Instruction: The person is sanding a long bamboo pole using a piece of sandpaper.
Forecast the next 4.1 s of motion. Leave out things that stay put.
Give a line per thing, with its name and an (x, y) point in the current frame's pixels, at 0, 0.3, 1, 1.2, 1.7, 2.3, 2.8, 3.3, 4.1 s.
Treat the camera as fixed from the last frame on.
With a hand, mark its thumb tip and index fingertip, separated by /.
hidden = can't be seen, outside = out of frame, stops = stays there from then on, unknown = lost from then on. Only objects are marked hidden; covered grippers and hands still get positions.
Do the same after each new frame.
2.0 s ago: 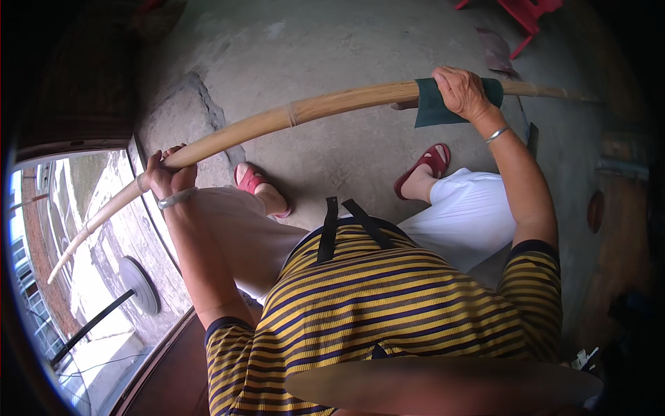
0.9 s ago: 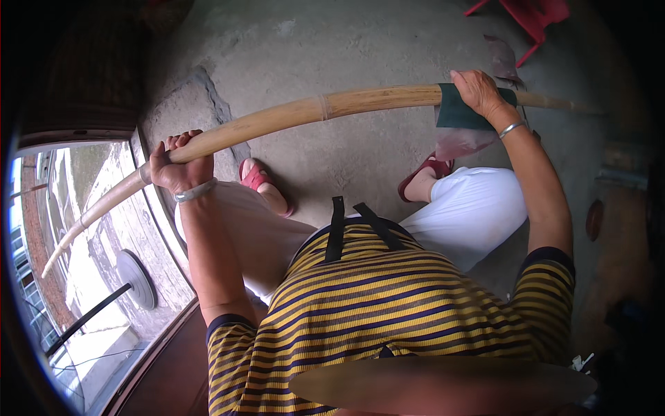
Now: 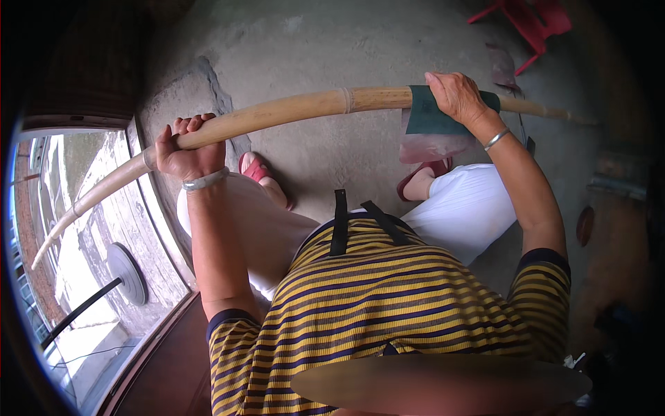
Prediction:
long bamboo pole: (347, 101) (337, 104) (336, 103) (329, 104) (321, 92) (299, 104) (314, 98) (314, 100) (323, 98)
green-backed sandpaper sheet: (436, 118) (396, 125) (451, 114) (449, 116) (465, 115) (361, 121) (388, 115) (385, 116) (471, 111)
left hand: (167, 128)/(178, 129) (163, 137)/(175, 135) (166, 131)/(178, 133) (166, 131)/(176, 136) (134, 141)/(136, 101) (172, 130)/(174, 137) (174, 125)/(178, 131) (172, 127)/(177, 133) (173, 122)/(181, 128)
right hand: (422, 74)/(430, 87) (377, 75)/(384, 83) (452, 75)/(451, 81) (447, 75)/(448, 83) (455, 61)/(465, 76) (339, 77)/(349, 82) (372, 63)/(381, 73) (365, 64)/(374, 74) (462, 63)/(463, 74)

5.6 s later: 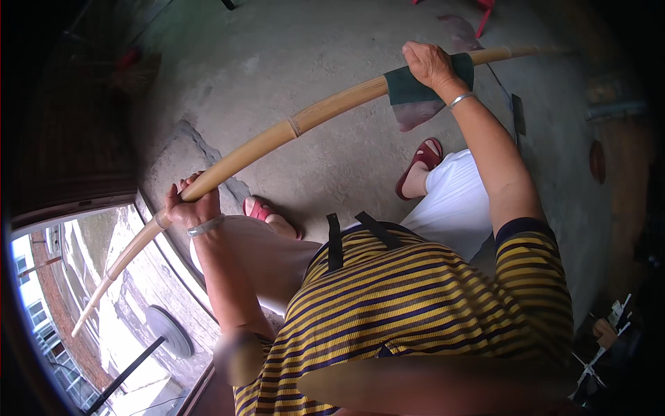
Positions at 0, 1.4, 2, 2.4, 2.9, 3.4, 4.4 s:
long bamboo pole: (293, 127) (366, 90) (372, 86) (297, 121) (345, 99) (280, 134) (311, 116)
green-backed sandpaper sheet: (420, 92) (317, 127) (323, 122) (392, 90) (295, 135) (341, 120) (408, 83)
left hand: (172, 185)/(181, 187) (172, 185)/(181, 187) (174, 183)/(181, 187) (172, 188)/(178, 193) (180, 183)/(185, 188) (183, 179)/(188, 181) (186, 178)/(189, 179)
right hand: (405, 46)/(410, 50) (253, 136)/(261, 133) (253, 131)/(269, 135) (378, 60)/(383, 67) (229, 155)/(245, 155) (307, 98)/(318, 102) (410, 92)/(401, 57)

